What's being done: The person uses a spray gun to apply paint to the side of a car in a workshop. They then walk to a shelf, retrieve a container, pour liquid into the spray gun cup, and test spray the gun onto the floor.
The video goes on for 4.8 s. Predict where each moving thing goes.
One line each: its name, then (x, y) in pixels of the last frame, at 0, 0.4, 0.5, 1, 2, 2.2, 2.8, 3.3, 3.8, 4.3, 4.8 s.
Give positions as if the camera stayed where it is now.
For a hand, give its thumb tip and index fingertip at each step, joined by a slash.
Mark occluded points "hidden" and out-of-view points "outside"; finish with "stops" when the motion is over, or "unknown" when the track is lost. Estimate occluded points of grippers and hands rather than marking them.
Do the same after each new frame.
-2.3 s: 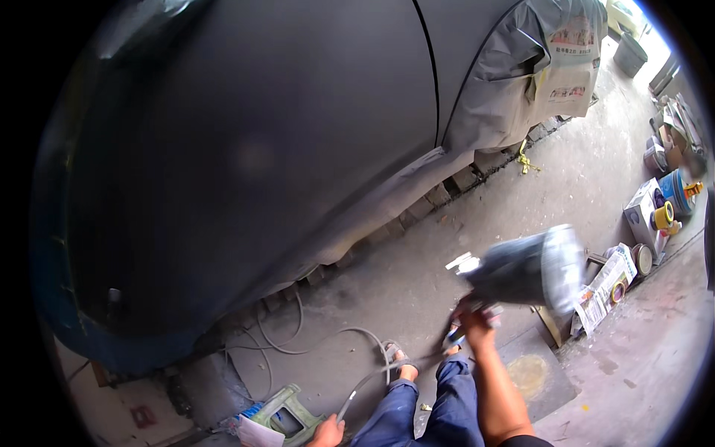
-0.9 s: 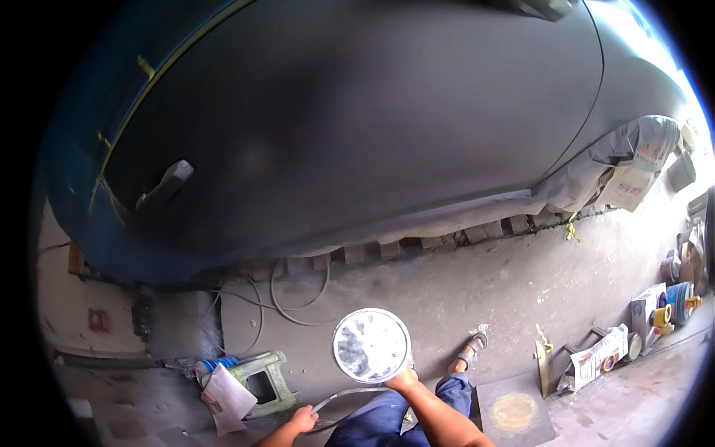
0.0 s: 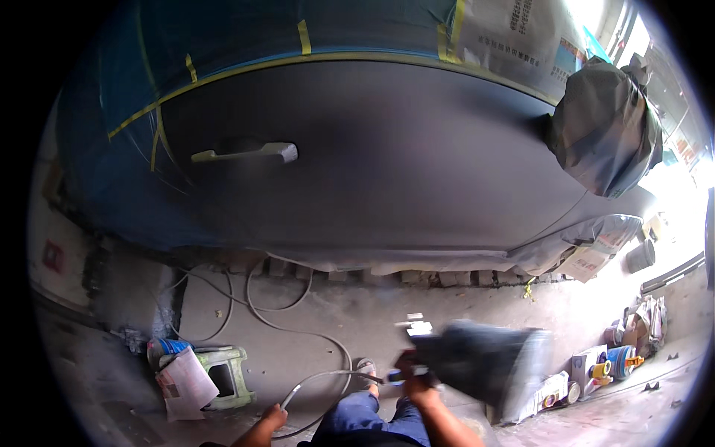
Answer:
spray gun with paint cup: (449, 358) (547, 385) (519, 377) (585, 344) (554, 336) (545, 332) (618, 331) (647, 316) (625, 300) (668, 275) (677, 239)
round paint cup lid: (527, 374) (597, 401) (571, 392) (625, 354) (564, 354) (549, 349) (645, 343) (671, 321) (655, 304) (693, 266) (703, 220)
grey air hose: (304, 382) (333, 381) (334, 380) (386, 368) (466, 358) (467, 358) (481, 339) (499, 335) (502, 338) (516, 333) (510, 333)
left hand: (286, 411)/(280, 410) (312, 401)/(304, 397) (310, 399)/(302, 394) (364, 391)/(351, 388) (458, 382)/(447, 380) (459, 375)/(448, 372) (465, 355)/(456, 351) (486, 353)/(476, 353) (497, 365)/(486, 367) (509, 348)/(498, 346) (500, 343)/(490, 342)
right hand: (400, 367)/(400, 361) (515, 381)/(517, 373) (485, 379)/(489, 369) (558, 345)/(557, 342) (544, 335)/(546, 331) (540, 339)/(541, 334) (599, 334)/(599, 330) (628, 316)/(625, 317) (613, 315)/(613, 312) (653, 291)/(648, 286) (669, 263)/(659, 260)

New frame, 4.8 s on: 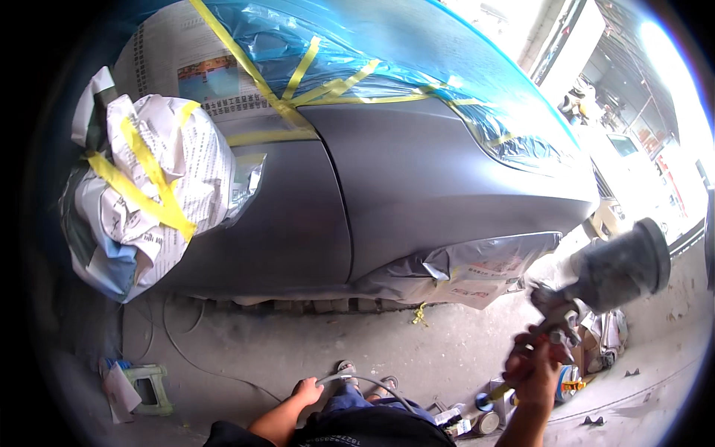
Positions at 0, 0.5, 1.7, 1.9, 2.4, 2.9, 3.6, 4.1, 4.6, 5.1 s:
spray gun with paint cup: (579, 293) (575, 326) (531, 345) (592, 337) (441, 377) (596, 347) (607, 306) (583, 301) (621, 297) (602, 282)
round paint cup lid: (654, 255) (645, 298) (571, 341) (629, 336) (440, 398) (630, 347) (630, 304) (608, 289) (644, 294) (619, 275)
grey air hose: (341, 377) (348, 376) (404, 382) (405, 385) (331, 383) (401, 379) (470, 356) (472, 358) (486, 337) (512, 343)
left hand: (324, 386)/(316, 382) (329, 385)/(322, 380) (391, 403)/(379, 404) (391, 404)/(380, 403) (378, 406)/(368, 404) (383, 399)/(372, 397) (461, 383)/(448, 385) (468, 379)/(456, 382) (481, 356)/(471, 358) (515, 366)/(506, 370)
right hand: (544, 340)/(531, 328) (537, 367)/(530, 348) (524, 362)/(522, 358) (568, 344)/(565, 340) (466, 378)/(462, 363) (569, 353)/(566, 349) (592, 312)/(588, 313) (583, 321)/(580, 320) (609, 305)/(604, 304) (594, 291)/(590, 294)

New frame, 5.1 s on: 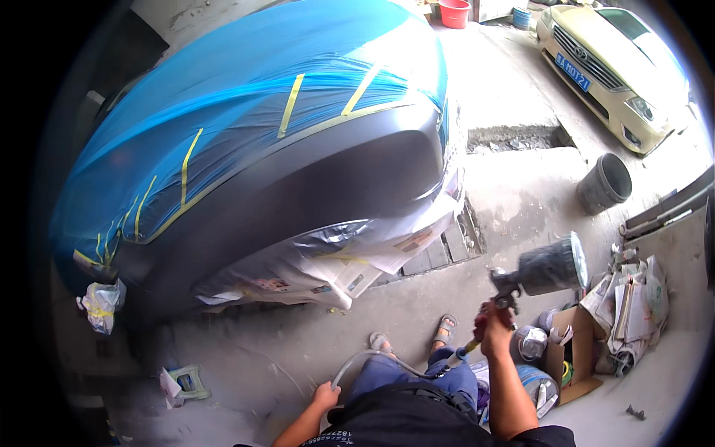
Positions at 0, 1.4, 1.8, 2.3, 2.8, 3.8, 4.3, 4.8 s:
spray gun with paint cup: (523, 279) (561, 230) (569, 239) (397, 370) (399, 371) (240, 368) (213, 368) (182, 370)
round paint cup lid: (577, 261) (617, 180) (621, 209) (437, 378) (455, 376) (238, 347) (217, 353) (180, 354)
grey air hose: (355, 358) (392, 360) (382, 368) (367, 379) (353, 384) (266, 404) (221, 407) (193, 406)
left hand: (338, 387)/(331, 388) (374, 389)/(366, 387) (369, 398)/(363, 397) (354, 407)/(349, 406) (342, 405)/(339, 403) (264, 420)/(264, 420) (219, 420)/(216, 423) (187, 416)/(185, 419)
right hand: (486, 303)/(482, 307) (530, 277)/(525, 271) (534, 275)/(529, 269) (400, 383)/(396, 375) (373, 386)/(372, 386) (248, 389)/(254, 387) (218, 360)/(218, 356) (181, 360)/(179, 356)

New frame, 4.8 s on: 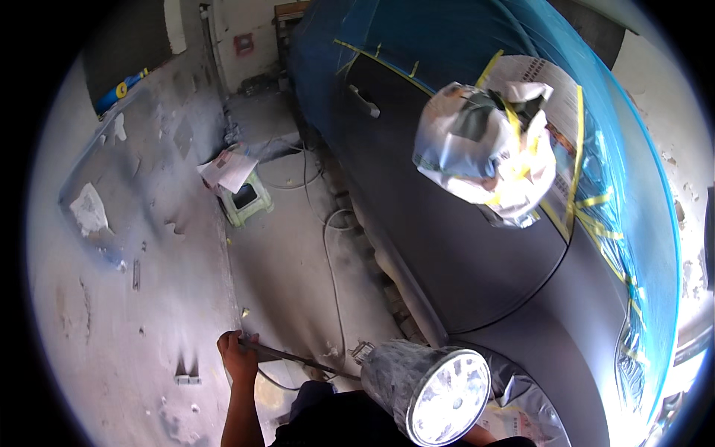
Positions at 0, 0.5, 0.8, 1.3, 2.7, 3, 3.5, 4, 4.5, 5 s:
spray gun with paint cup: (393, 378) (288, 271) (274, 231) (276, 167) (259, 147) (260, 147) (261, 142) (257, 116) (273, 97) (317, 101)
round paint cup lid: (449, 398) (301, 295) (278, 263) (257, 174) (248, 153) (245, 146) (245, 137) (252, 118) (264, 100) (335, 93)
grey air hose: (285, 356) (246, 266) (243, 226) (247, 181) (250, 164) (258, 151) (263, 154) (301, 168) (298, 131) (273, 112)
left hand: (251, 340)/(239, 334) (231, 244)/(221, 234) (234, 205)/(226, 199) (250, 178)/(246, 174) (256, 167)/(254, 162) (260, 170)/(260, 164) (260, 167)/(260, 161) (254, 146)/(254, 144) (256, 121)/(255, 121) (269, 106)/(267, 102)
right hand: (429, 390)/(426, 376) (291, 296)/(290, 277) (274, 252)/(276, 232) (280, 185)/(289, 169) (253, 163)/(265, 152) (256, 163)/(270, 153) (262, 159)/(273, 147) (258, 125)/(266, 116) (271, 101)/(275, 98) (301, 106)/(300, 109)

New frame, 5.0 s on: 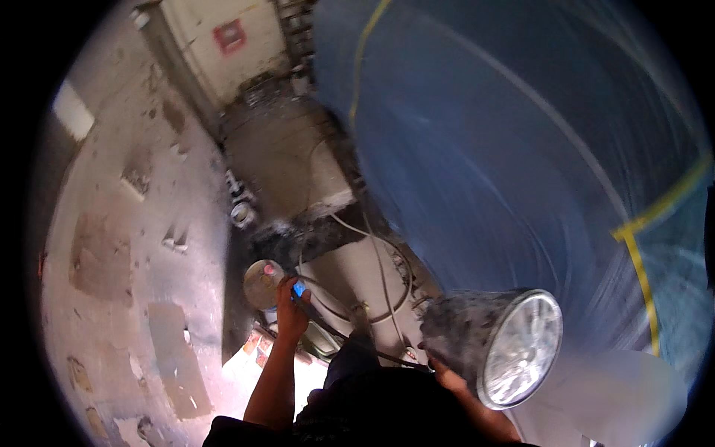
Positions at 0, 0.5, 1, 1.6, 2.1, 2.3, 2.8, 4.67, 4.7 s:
spray gun with paint cup: (460, 335) (400, 206) (367, 111) (319, 50) (307, 20) (311, 20) (323, 27) (305, 58) (305, 58)
round paint cup lid: (522, 350) (466, 184) (424, 73) (348, 15) outside outside (344, 12) (308, 29) (308, 28)
grey air hose: (326, 326) (314, 302) (302, 282) (271, 227) (267, 197) (264, 179) (280, 104) stops
left hand: (302, 295)/(290, 281) (268, 235)/(261, 231) (249, 196)/(245, 195) (229, 135)/(225, 134) (234, 110)/(233, 110) (239, 95)/(238, 95) (261, 81)/(260, 81) (301, 59)/(300, 59) (301, 58)/(299, 58)
right hand: (423, 355)/(417, 352) (368, 231)/(366, 233) (338, 136)/(335, 139) (300, 65)/(304, 66) (292, 33)/(299, 35) (298, 31)/(302, 32) (308, 35)/(309, 35) (310, 30)/(305, 27) (309, 30)/(305, 27)

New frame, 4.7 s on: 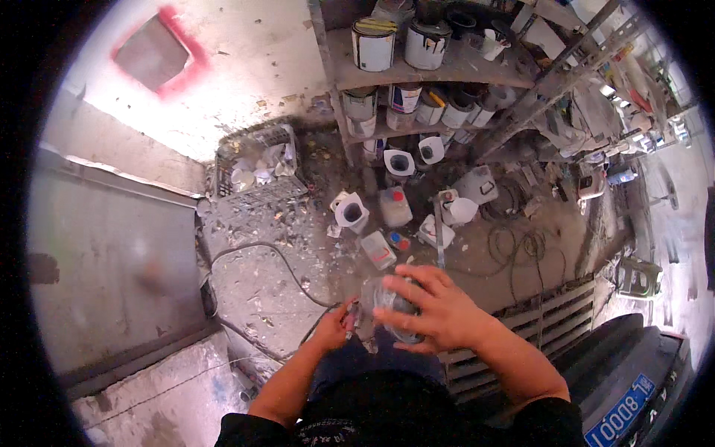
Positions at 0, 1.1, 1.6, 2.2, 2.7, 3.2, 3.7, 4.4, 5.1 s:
spray gun with paint cup: (366, 313) (304, 261) (295, 236) (303, 226) (306, 223) (305, 223) (306, 219) (304, 213) (302, 213)
round paint cup lid: (399, 308) (406, 278) (369, 335) (363, 336) (363, 335) (363, 335) (363, 335) (367, 335) (370, 334)
left hand: (353, 319)/(349, 294) (293, 278)/(293, 268) (283, 262)/(276, 249) (287, 254)/(275, 236) (289, 254)/(275, 235) (286, 254)/(273, 233) (285, 251)/(273, 229) (281, 243)/(270, 222) (278, 246)/(268, 223)
right hand: (400, 336)/(383, 299) (405, 278)/(413, 259) (375, 324)/(369, 321) (373, 327)/(365, 325) (371, 327)/(365, 324) (373, 327)/(365, 324) (371, 328)/(364, 325) (377, 327)/(368, 324) (381, 327)/(372, 323)

